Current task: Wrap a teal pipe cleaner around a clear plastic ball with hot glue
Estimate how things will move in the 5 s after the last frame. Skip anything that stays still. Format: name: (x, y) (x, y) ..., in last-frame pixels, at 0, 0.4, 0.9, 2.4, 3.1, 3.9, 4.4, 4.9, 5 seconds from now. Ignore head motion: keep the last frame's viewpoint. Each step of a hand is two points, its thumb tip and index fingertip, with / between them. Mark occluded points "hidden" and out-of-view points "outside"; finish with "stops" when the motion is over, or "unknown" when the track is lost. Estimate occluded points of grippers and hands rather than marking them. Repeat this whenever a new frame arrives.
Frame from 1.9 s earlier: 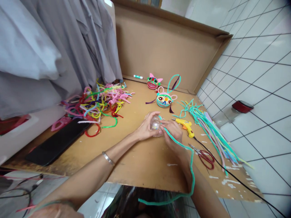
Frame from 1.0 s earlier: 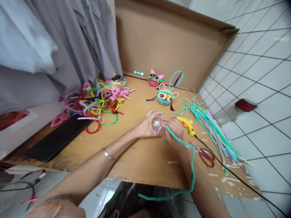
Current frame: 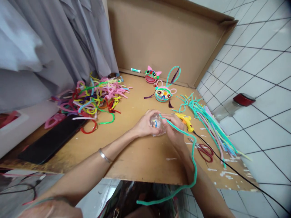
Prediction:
long teal pipe cleaner: (193, 160) (188, 156) (192, 138) (193, 137) (194, 141) (180, 175) (179, 175) (182, 165) (182, 165)
left hand: (160, 131)/(161, 114) (161, 125)/(157, 112) (158, 114)/(155, 110) (157, 113)/(155, 113) (162, 122)/(156, 109) (164, 135)/(162, 116) (163, 135)/(161, 116) (164, 133)/(161, 111) (164, 133)/(161, 110)
right hand: (164, 120)/(160, 120) (164, 120)/(163, 113) (151, 128)/(159, 109) (155, 127)/(159, 111) (153, 130)/(160, 113) (165, 123)/(166, 112) (165, 125)/(166, 112) (165, 122)/(165, 113) (165, 122)/(165, 113)

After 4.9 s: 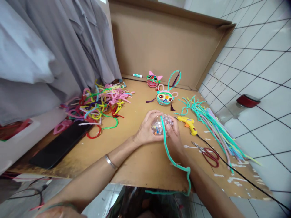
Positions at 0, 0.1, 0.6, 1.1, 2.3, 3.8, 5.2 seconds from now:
clear plastic ball: (162, 126) (162, 126) (162, 125) (158, 125) (157, 124) (160, 128) (155, 121)
long teal pipe cleaner: (186, 170) (186, 170) (187, 166) (184, 159) (193, 147) (198, 154) (189, 155)
yellow hot glue gun: (189, 123) (189, 123) (189, 123) (189, 123) (189, 123) (189, 123) (185, 112)
left hand: (167, 137)/(163, 114) (166, 136)/(162, 114) (166, 136)/(163, 117) (163, 130)/(159, 116) (161, 124)/(155, 113) (165, 135)/(162, 119) (160, 124)/(154, 112)

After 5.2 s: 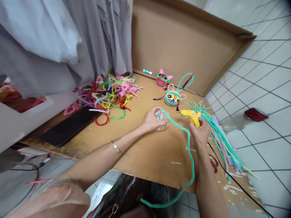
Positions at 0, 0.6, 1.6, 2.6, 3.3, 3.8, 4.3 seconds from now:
long teal pipe cleaner: (191, 157) (194, 157) (202, 156) (205, 156) stops
yellow hot glue gun: (192, 116) (184, 116) (186, 115) stops
right hand: (190, 121)/(195, 120) (180, 121)/(186, 119) (184, 123)/(189, 119) (185, 124)/(190, 118) stops

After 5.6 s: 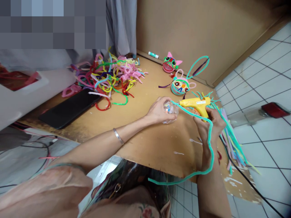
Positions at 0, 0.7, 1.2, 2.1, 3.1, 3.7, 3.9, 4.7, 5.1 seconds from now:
long teal pipe cleaner: (211, 149) (211, 149) (210, 150) (207, 152) (209, 150) (208, 153) (208, 154) (205, 156) (203, 157)
yellow hot glue gun: (197, 105) (197, 105) (197, 105) (192, 113) (195, 117) stops
right hand: (196, 114)/(200, 108) (195, 114)/(201, 109) (194, 113)/(200, 109) (188, 115)/(194, 112) (181, 108)/(177, 107) (182, 111)/(177, 110) (181, 111)/(178, 110) (178, 114)/(175, 115) (176, 115)/(172, 114)

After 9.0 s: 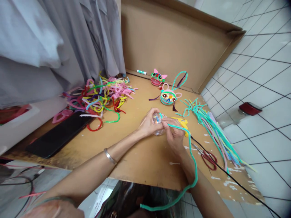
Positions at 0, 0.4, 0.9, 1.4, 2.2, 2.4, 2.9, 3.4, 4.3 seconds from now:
long teal pipe cleaner: (194, 160) (194, 161) (195, 160) (197, 158) (197, 159) (197, 160) (195, 156) (192, 139) (184, 135)
left hand: (165, 125)/(159, 114) (166, 126)/(159, 114) (162, 131)/(162, 113) (166, 132)/(164, 114) (165, 131)/(164, 115) (166, 130)/(164, 115) (165, 125)/(161, 113) (162, 113)/(158, 108) (159, 109)/(163, 116)
right hand: (165, 123)/(160, 124) (165, 123)/(159, 124) (165, 123)/(160, 124) (169, 121)/(163, 122) (167, 122)/(161, 122) (168, 122)/(161, 121) (168, 124)/(168, 114) (162, 124)/(166, 112) (163, 123)/(164, 113)

